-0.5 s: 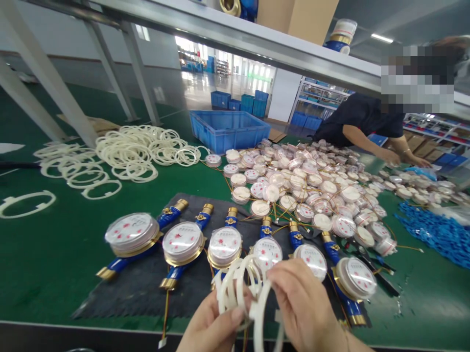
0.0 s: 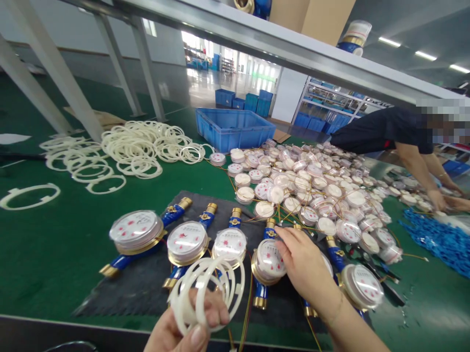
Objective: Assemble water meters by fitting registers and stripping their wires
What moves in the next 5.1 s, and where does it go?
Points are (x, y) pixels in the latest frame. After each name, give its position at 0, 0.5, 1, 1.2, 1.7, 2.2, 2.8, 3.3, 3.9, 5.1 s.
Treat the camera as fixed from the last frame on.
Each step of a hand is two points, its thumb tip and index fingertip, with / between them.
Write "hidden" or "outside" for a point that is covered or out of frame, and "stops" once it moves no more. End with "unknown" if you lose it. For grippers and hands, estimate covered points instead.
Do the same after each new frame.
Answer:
bunch of white plastic rings: hidden hidden (199, 311) (181, 311) (155, 319) (135, 351) outside outside outside hidden
white plastic ring: hidden hidden (235, 299) (230, 288) (224, 257) (223, 263) (223, 263) (223, 263) (223, 263) hidden
white plastic ring: hidden hidden hidden hidden hidden (138, 347) (159, 264) (132, 276) (132, 276) hidden
right hand: (277, 247)/(272, 231) (260, 289)/(266, 244) (231, 333)/(233, 272) (228, 304)/(229, 251) (225, 273)/(225, 236) outside/(161, 306) (168, 276)/(174, 232) outside/(120, 300) outside/(65, 306) (392, 288)/(384, 275)

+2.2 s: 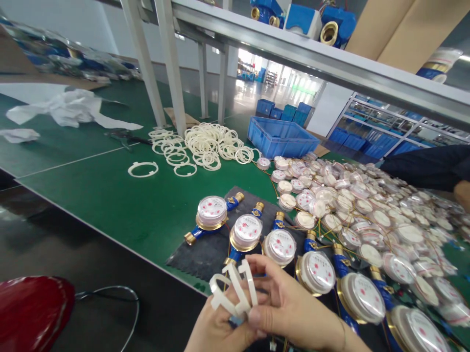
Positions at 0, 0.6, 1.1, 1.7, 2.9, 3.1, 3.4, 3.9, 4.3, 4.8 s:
bunch of white plastic rings: (228, 291) (201, 287) (190, 299) (160, 303) hidden hidden hidden hidden hidden hidden
white plastic ring: (248, 285) (238, 234) (235, 235) (235, 235) hidden hidden hidden hidden hidden hidden
white plastic ring: hidden hidden (215, 287) (203, 270) hidden hidden hidden hidden hidden hidden
blue and brass water meter: (419, 334) (419, 334) (419, 334) (419, 334) (419, 334) (419, 334) (411, 299) (421, 298) (411, 299) (410, 305)
left hand: (265, 324)/(270, 297) (224, 299)/(235, 291) (215, 320)/(226, 314) (174, 303)/(196, 297) unknown
right hand: (250, 321)/(246, 265) (239, 246)/(245, 212) (221, 288)/(221, 250) (181, 311)/(199, 241) (466, 336)/(456, 319) outside/(469, 333) (429, 338)/(448, 320) outside/(442, 305) outside/(449, 320) outside/(460, 343)

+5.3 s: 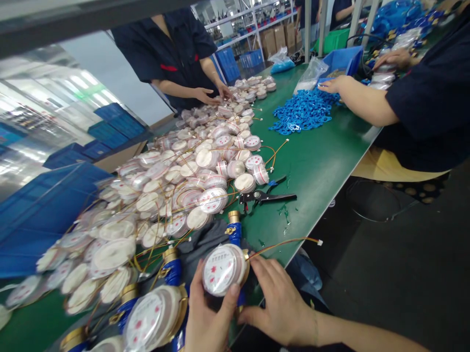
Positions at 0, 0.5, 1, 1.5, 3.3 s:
blue and brass water meter: (225, 271) (225, 271) (226, 270) (225, 274) (224, 288)
left hand: (231, 283)/(204, 263) (241, 278)/(210, 255) (241, 278)/(210, 257) (237, 282)/(210, 258) (240, 298)/(212, 268)
right hand: (242, 317)/(251, 262) (242, 313)/(251, 261) (266, 225)/(261, 215) (258, 207)/(257, 186) unknown

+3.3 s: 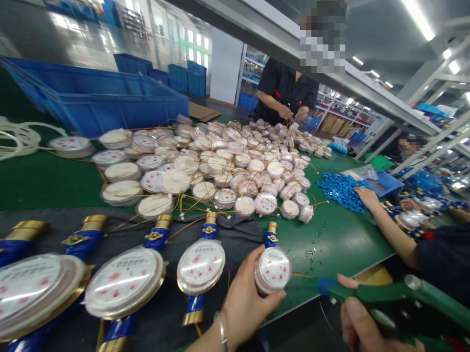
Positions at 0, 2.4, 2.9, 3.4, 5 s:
blue and brass water meter: (272, 271) hidden hidden (291, 292) (336, 220)

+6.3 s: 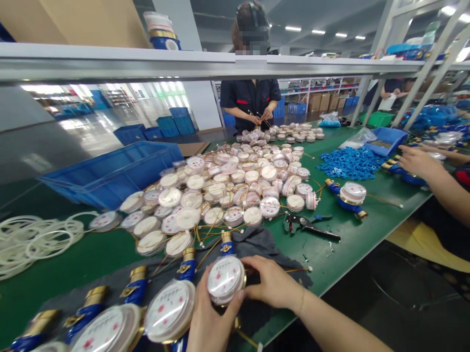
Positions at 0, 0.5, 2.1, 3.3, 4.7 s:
blue and brass water meter: (226, 280) (229, 277) (270, 262) hidden (270, 266)
green and black wire stripper: (306, 225) (306, 225) (393, 223) (290, 291) (287, 202)
left hand: (238, 288)/(211, 267) (242, 280)/(211, 260) (285, 276)/(265, 247) unknown
right hand: (241, 300)/(236, 264) (253, 266)/(243, 267) (358, 234)/(350, 228) (272, 310)/(272, 304) (278, 222)/(284, 224)

